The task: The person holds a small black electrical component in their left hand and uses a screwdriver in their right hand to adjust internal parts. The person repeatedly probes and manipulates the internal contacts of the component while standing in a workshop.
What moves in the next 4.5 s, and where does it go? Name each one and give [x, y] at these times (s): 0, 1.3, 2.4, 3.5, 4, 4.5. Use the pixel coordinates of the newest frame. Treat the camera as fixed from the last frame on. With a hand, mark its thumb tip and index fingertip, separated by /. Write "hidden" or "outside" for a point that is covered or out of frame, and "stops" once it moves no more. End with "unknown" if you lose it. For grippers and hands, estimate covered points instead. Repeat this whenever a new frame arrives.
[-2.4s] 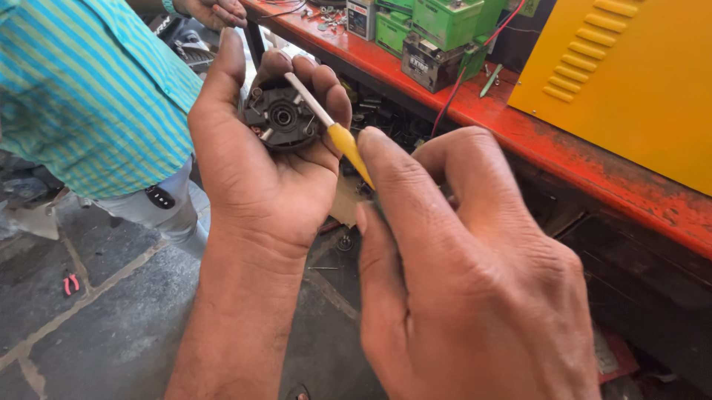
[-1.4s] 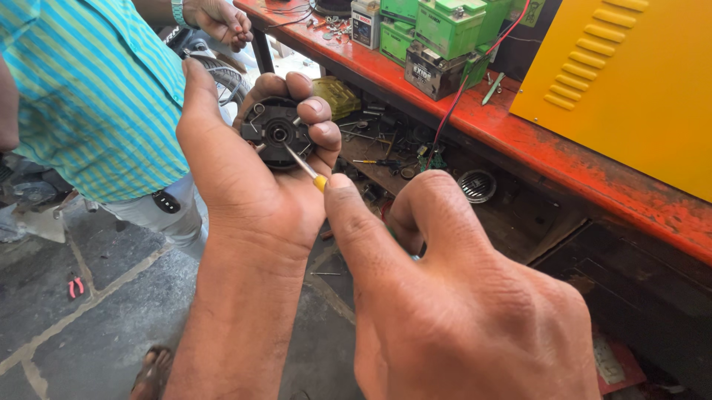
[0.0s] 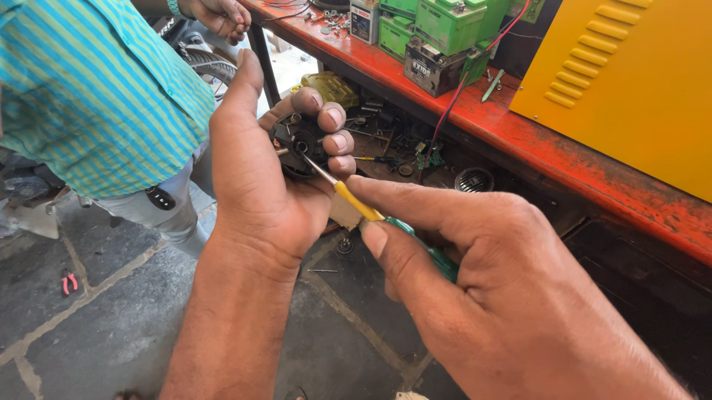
round black electrical component: [299, 146] [277, 146] [292, 153] [274, 140] [276, 139] [281, 127]
green and yellow screwdriver: [368, 211] [358, 201] [326, 180] [367, 185] [345, 186] [364, 178]
left hand: [238, 53]/[300, 104] [205, 74]/[274, 107] [247, 75]/[299, 114] [192, 65]/[266, 92] [182, 60]/[271, 90] [203, 39]/[287, 73]
right hand: [376, 242]/[350, 190] [363, 237]/[335, 168] [363, 231]/[326, 185] [378, 220]/[354, 165] [377, 222]/[357, 178] [378, 213]/[359, 155]

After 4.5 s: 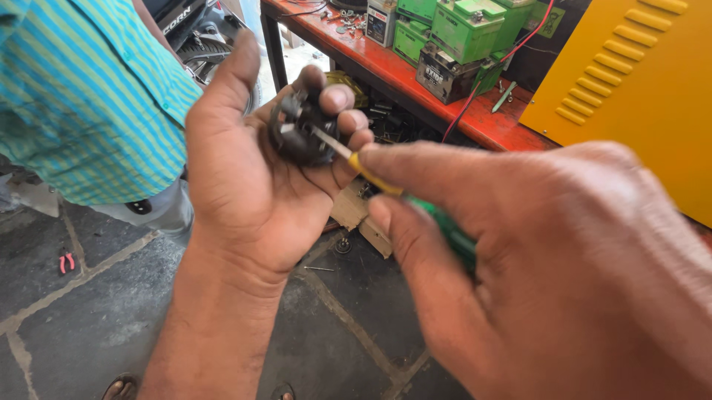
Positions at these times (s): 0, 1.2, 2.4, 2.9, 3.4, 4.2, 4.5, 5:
round black electrical component: [303, 128] [298, 121] [297, 145] [296, 135] [297, 134] [306, 140] [310, 148] [321, 162]
green and yellow screwdriver: [385, 186] [355, 176] [330, 174] [351, 177] [361, 180] [354, 177] [352, 180] [345, 182]
left hand: [232, 35]/[314, 75] [268, 53]/[331, 87] [290, 91]/[326, 115] [281, 74]/[328, 103] [280, 74]/[329, 104] [290, 84]/[336, 111] [302, 97]/[338, 124] [312, 116]/[343, 144]
right hand: [397, 223]/[380, 163] [388, 207]/[366, 163] [377, 238]/[350, 194] [381, 211]/[353, 167] [389, 213]/[356, 177] [385, 212]/[361, 172] [366, 213]/[353, 185] [396, 235]/[394, 207]

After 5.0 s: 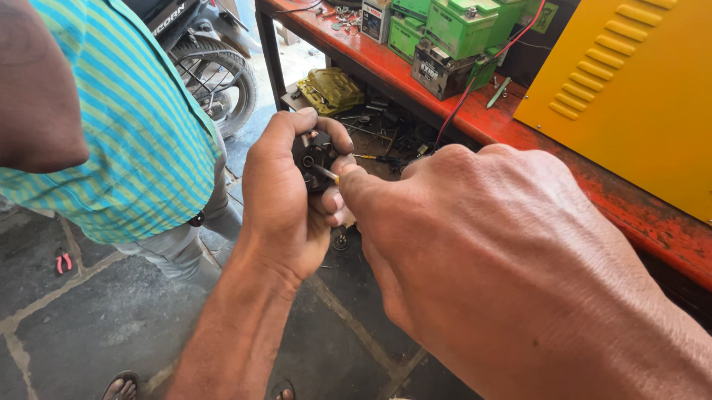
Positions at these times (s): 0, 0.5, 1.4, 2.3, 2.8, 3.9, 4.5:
round black electrical component: [314, 160] [285, 138] [280, 136] [294, 151] [304, 161] [265, 146] [285, 154]
green and yellow screwdriver: [337, 180] [358, 190] [354, 194] [333, 190] [336, 190] [309, 192] [311, 186]
left hand: [303, 114]/[336, 141] [257, 85]/[309, 103] [254, 79]/[309, 103] [278, 96]/[318, 123] [295, 115]/[329, 137] [243, 93]/[291, 111] [275, 101]/[311, 130]
right hand: [390, 233]/[387, 204] [352, 231]/[344, 189] [377, 242]/[337, 182] [369, 249]/[345, 198] [385, 262]/[369, 206] [365, 284]/[338, 161] [382, 293]/[365, 200]

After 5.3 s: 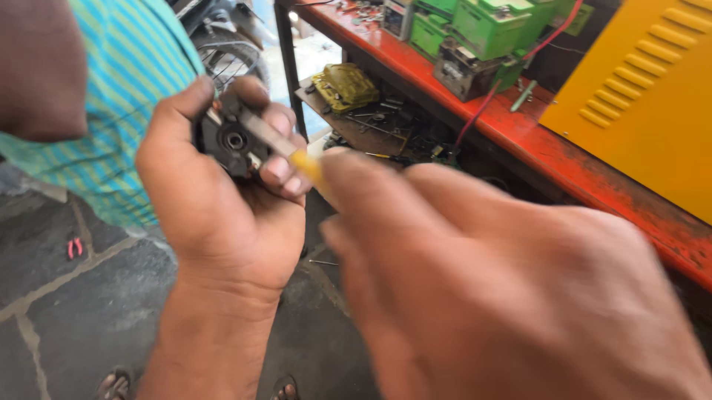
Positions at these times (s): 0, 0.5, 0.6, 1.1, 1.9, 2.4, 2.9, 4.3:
round black electrical component: [234, 138] [137, 151] [130, 159] [106, 178] [161, 197] [186, 193] [128, 184] [164, 180]
green and yellow screwdriver: [315, 174] [273, 241] [211, 226] [163, 228] [202, 226] [220, 220] [268, 210] [204, 210]
left hand: [195, 89]/[251, 98] [28, 77]/[153, 93] [3, 81]/[155, 99] outside/[130, 129] [119, 145]/[188, 163] [159, 141]/[207, 164] [72, 130]/[131, 135] [125, 123]/[194, 143]
right hand: [359, 258]/[348, 159] [277, 282]/[276, 197] [249, 308]/[228, 219] [247, 305]/[187, 227] [246, 268]/[246, 257] [311, 304]/[295, 215] [268, 259]/[265, 183] [274, 264]/[236, 208]

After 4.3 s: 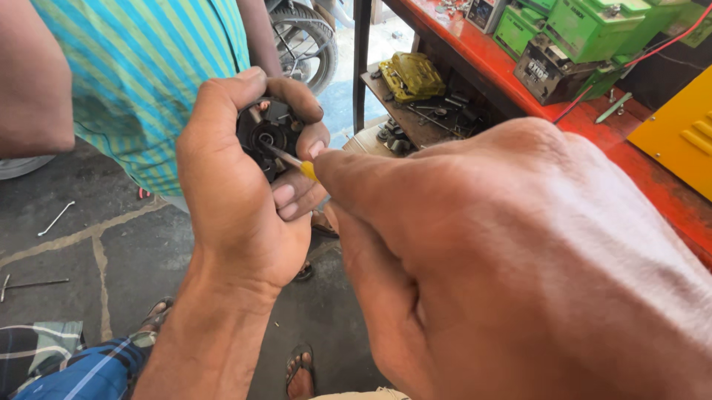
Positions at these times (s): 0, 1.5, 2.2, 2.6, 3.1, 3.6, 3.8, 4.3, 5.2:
round black electrical component: [268, 138] [191, 121] [198, 126] [210, 133] [224, 134] [253, 128] [228, 123] [217, 118] [253, 128]
green and yellow screwdriver: [310, 172] [361, 224] [357, 238] [341, 229] [318, 210] [302, 185] [328, 186] [345, 217] [358, 202]
left hand: [245, 76]/[302, 106] [116, 52]/[210, 62] [132, 57]/[203, 75] [145, 42]/[235, 65] [181, 46]/[256, 77] [222, 52]/[275, 83] [165, 37]/[260, 71] [119, 17]/[241, 68] [192, 51]/[293, 76]
right hand: [368, 238]/[337, 176] [354, 266]/[377, 185] [347, 279]/[366, 207] [355, 293]/[339, 198] [351, 284]/[336, 194] [332, 263]/[335, 173] [347, 248]/[347, 156] [349, 267]/[353, 166] [352, 230]/[360, 168]

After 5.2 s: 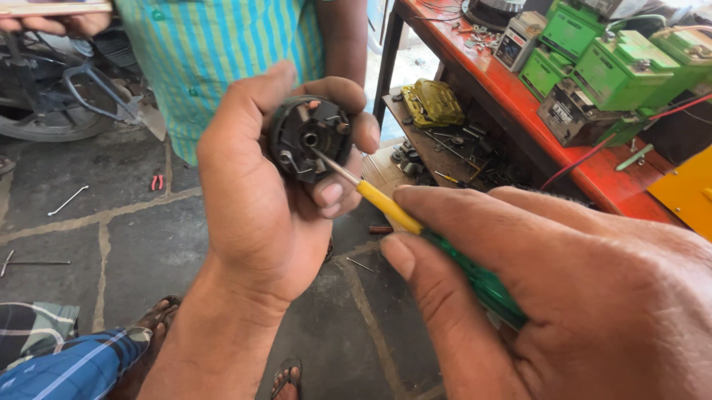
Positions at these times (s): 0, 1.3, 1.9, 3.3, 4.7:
round black electrical component: [310, 139] [302, 147] [306, 155] [280, 139] [250, 145]
green and yellow screwdriver: [404, 219] [350, 192] [336, 194] [339, 217] [315, 205]
left hand: [270, 64]/[354, 96] [260, 66]/[333, 113] [286, 91]/[335, 126] [253, 67]/[313, 103] [227, 84]/[271, 109]
right hand: [397, 245]/[408, 188] [387, 269]/[374, 187] [378, 286]/[354, 197] [352, 260]/[336, 192] [328, 257]/[329, 199]

